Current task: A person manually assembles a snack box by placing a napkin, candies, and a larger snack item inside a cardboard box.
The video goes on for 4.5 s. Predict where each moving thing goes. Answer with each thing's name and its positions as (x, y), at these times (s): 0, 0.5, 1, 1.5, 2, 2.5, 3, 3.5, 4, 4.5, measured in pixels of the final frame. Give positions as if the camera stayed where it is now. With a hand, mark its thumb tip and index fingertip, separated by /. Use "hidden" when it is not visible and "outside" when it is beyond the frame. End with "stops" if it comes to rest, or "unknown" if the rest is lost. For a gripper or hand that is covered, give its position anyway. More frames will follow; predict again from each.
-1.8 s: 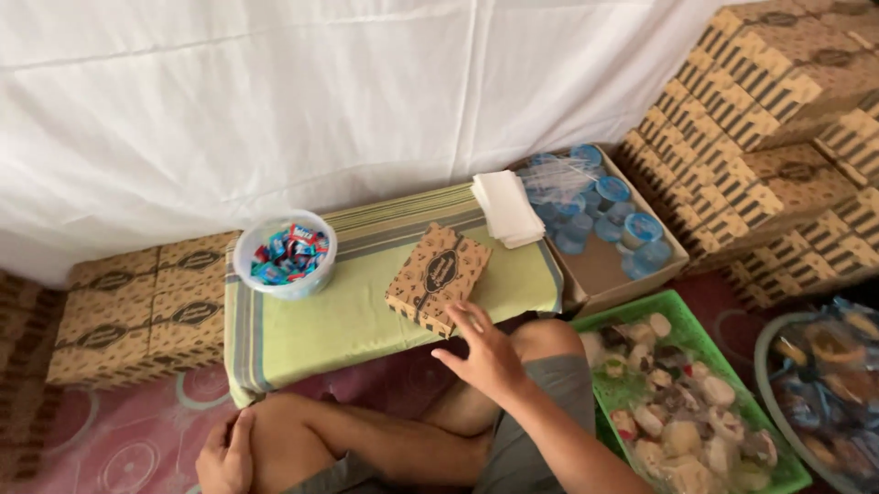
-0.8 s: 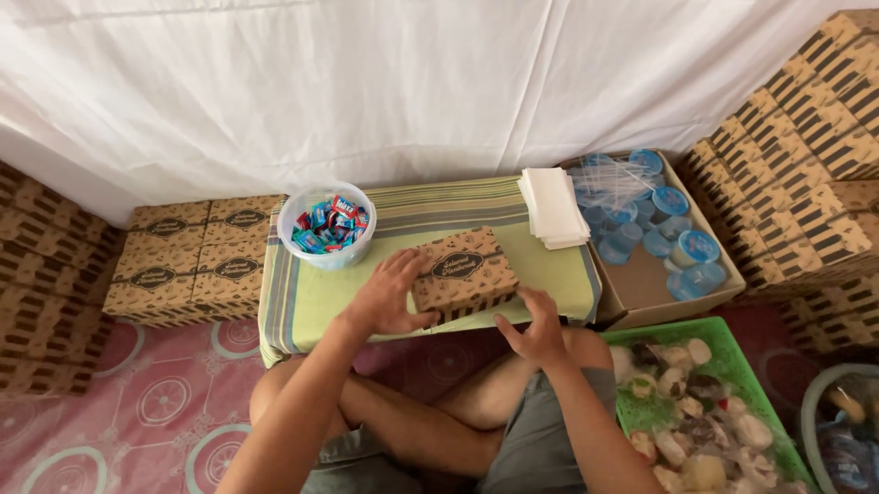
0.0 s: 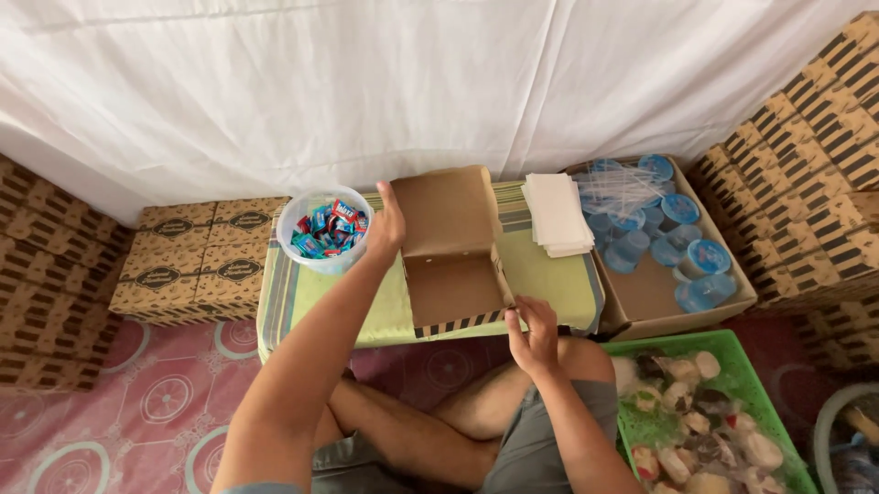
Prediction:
white paper napkin: (558, 210) (558, 210) (558, 210) (558, 210) (558, 210) (558, 210) (552, 204) (550, 201) (588, 194) (421, 356)
left hand: (384, 180)/(396, 220) (421, 207)/(397, 187) (447, 252)/(455, 245) (443, 269)/(429, 238) (411, 331)/(393, 302) (408, 335)/(393, 306) (409, 337)/(394, 307) (410, 340)/(396, 310) (411, 341)/(382, 314) (425, 363)/(438, 361)
right hand: (505, 312)/(506, 311) (504, 313)/(506, 306) (500, 314)/(507, 303) (503, 317)/(507, 305) (536, 277)/(537, 265) (546, 239)/(558, 231) (555, 236)/(568, 235) (556, 236)/(566, 232) (597, 227)/(602, 219) (447, 418)/(456, 390)

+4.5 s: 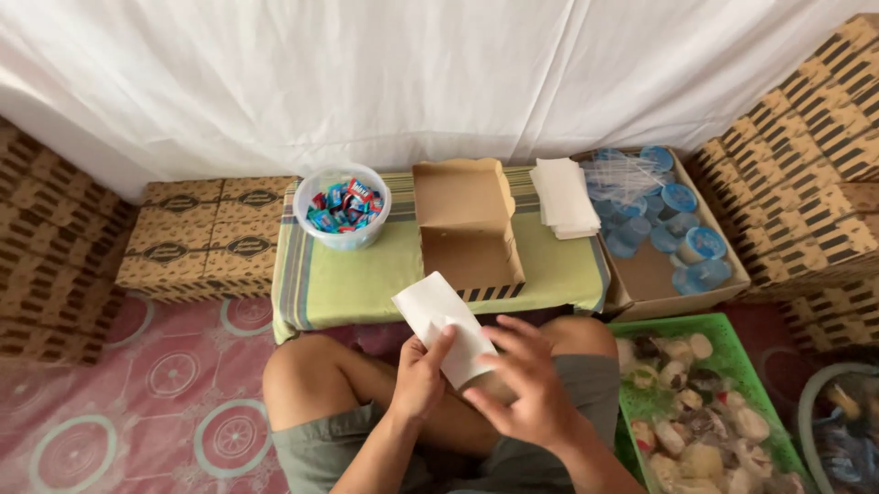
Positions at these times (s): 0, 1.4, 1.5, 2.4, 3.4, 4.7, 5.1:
white paper napkin: (444, 328) (474, 375) (461, 374) (478, 369) (451, 379) (452, 384) (456, 398)
left hand: (448, 334)/(459, 334) (450, 384)/(454, 370) (456, 388)/(453, 369) (432, 373)/(436, 369) (436, 391)/(439, 375) (422, 400)/(414, 368) (443, 406)/(428, 368)
right hand: (476, 382)/(485, 355) (507, 378)/(499, 371) (506, 381)/(497, 364) (512, 363)/(508, 343) (519, 363)/(501, 364) (503, 372)/(505, 370) (496, 385)/(498, 379)

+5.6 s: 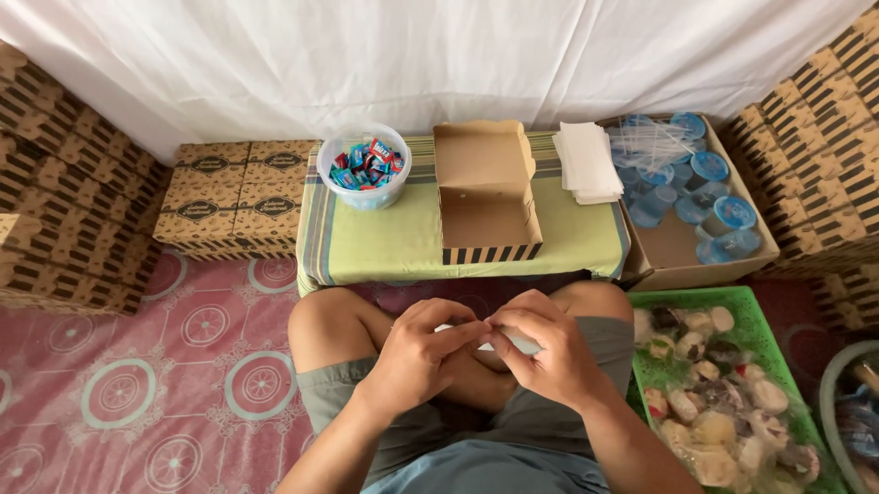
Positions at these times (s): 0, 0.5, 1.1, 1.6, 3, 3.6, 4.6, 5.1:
white paper napkin: (481, 340) (485, 355) (487, 349) (490, 345) (480, 313) (502, 310) (492, 320) (497, 326)
left hand: (474, 346)/(487, 328) (481, 340)/(481, 323) (480, 340)/(483, 327) (475, 337)/(479, 323) (426, 308)/(426, 288) (473, 307)/(462, 288) (479, 313)/(480, 294) (488, 310)/(482, 287)
right hand: (490, 341)/(491, 327) (494, 342)/(492, 334) (495, 339)/(495, 331) (493, 342)/(495, 333) (530, 309)/(534, 320) (532, 319)/(543, 278) (505, 304)/(505, 306) (496, 314)/(497, 308)

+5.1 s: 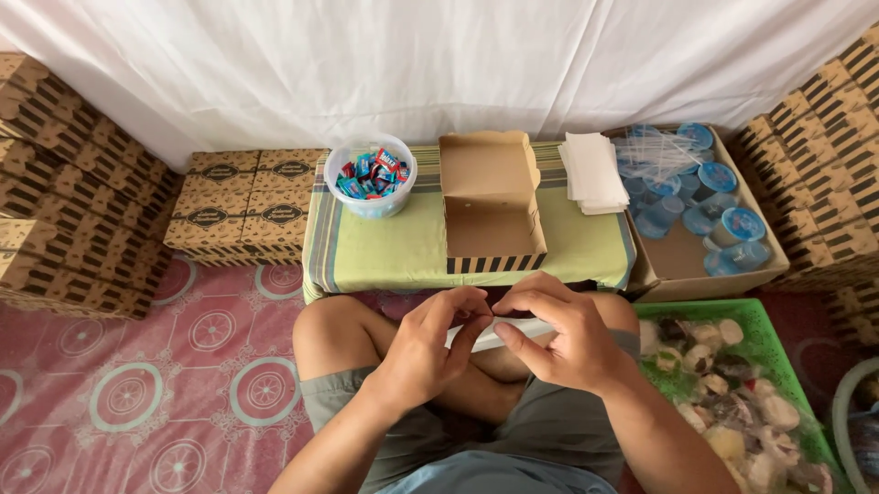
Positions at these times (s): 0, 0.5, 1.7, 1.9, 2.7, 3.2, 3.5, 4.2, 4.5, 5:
white paper napkin: (499, 333) (501, 342) (519, 313) (502, 303) (489, 220) (502, 250) (495, 236) (487, 235) stops
left hand: (489, 317)/(484, 294) (484, 326)/(485, 295) (504, 318)/(496, 326) (493, 304)/(489, 314) (449, 240)/(425, 201) (459, 223)/(465, 204) (453, 222)/(455, 210) (443, 206)/(451, 205) (441, 206)/(450, 203) (449, 212)/(465, 190)
right hand: (498, 321)/(498, 315) (510, 319)/(508, 311) (585, 288)/(575, 221) (587, 289)/(535, 271) (515, 208)/(510, 206) (519, 217)/(516, 213) (499, 200)/(501, 200) (503, 204)/(503, 200) (502, 204)/(503, 199) (505, 207)/(504, 186)

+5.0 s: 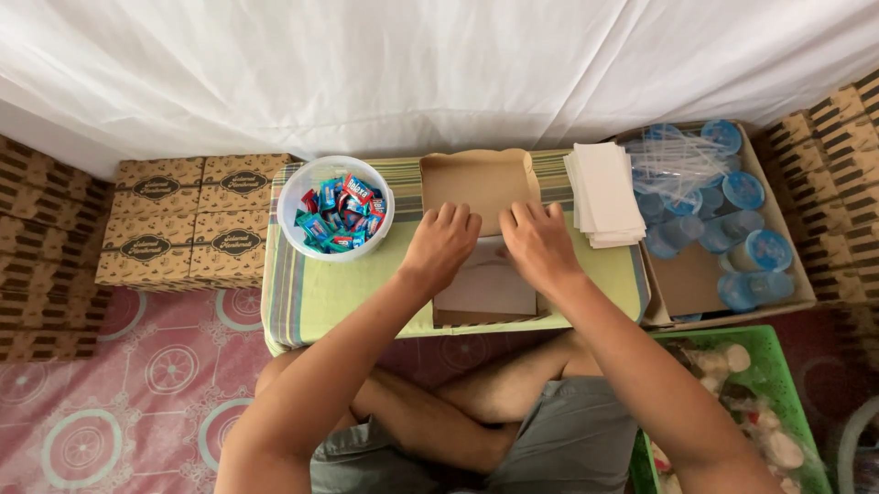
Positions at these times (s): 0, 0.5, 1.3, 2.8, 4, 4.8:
left hand: (444, 246)/(463, 226) (441, 245)/(473, 214) (442, 242)/(477, 207) (474, 226)/(495, 209) (466, 306)/(481, 270) (452, 238)/(484, 197)
right hand: (510, 242)/(510, 221) (525, 232)/(513, 218) (531, 228)/(512, 215) (445, 341)/(476, 297) (490, 345)/(506, 296) (524, 243)/(505, 207)

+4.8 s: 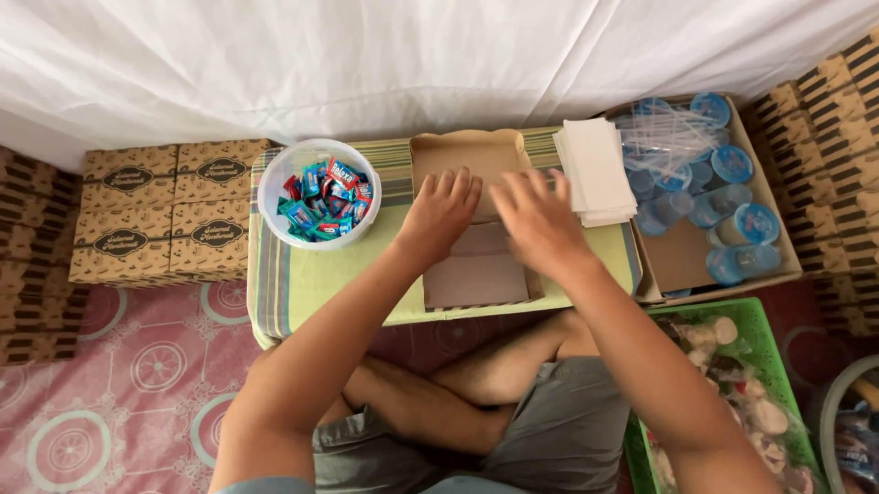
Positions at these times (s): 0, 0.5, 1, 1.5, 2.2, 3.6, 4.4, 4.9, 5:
white paper napkin: (474, 269) (473, 268) (472, 266) (473, 264) (489, 255) (475, 256) stops
sealed water cup with blue lid: (663, 211) (663, 211) (663, 211) (663, 211) (663, 211) (715, 223) (515, 254) (442, 267) (444, 265)
left hand: (439, 223)/(471, 179) (457, 204)/(464, 184) (449, 207)/(461, 187) (458, 201)/(458, 190) (475, 264)/(469, 244) (441, 310)/(415, 278) stops
right hand: (514, 225)/(492, 189) (501, 207)/(486, 193) (506, 210)/(487, 195) (503, 207)/(485, 190) (450, 336)/(481, 294) (738, 225)/(733, 228) (501, 257)/(526, 206) (424, 280)/(449, 239) (436, 277)/(453, 236)

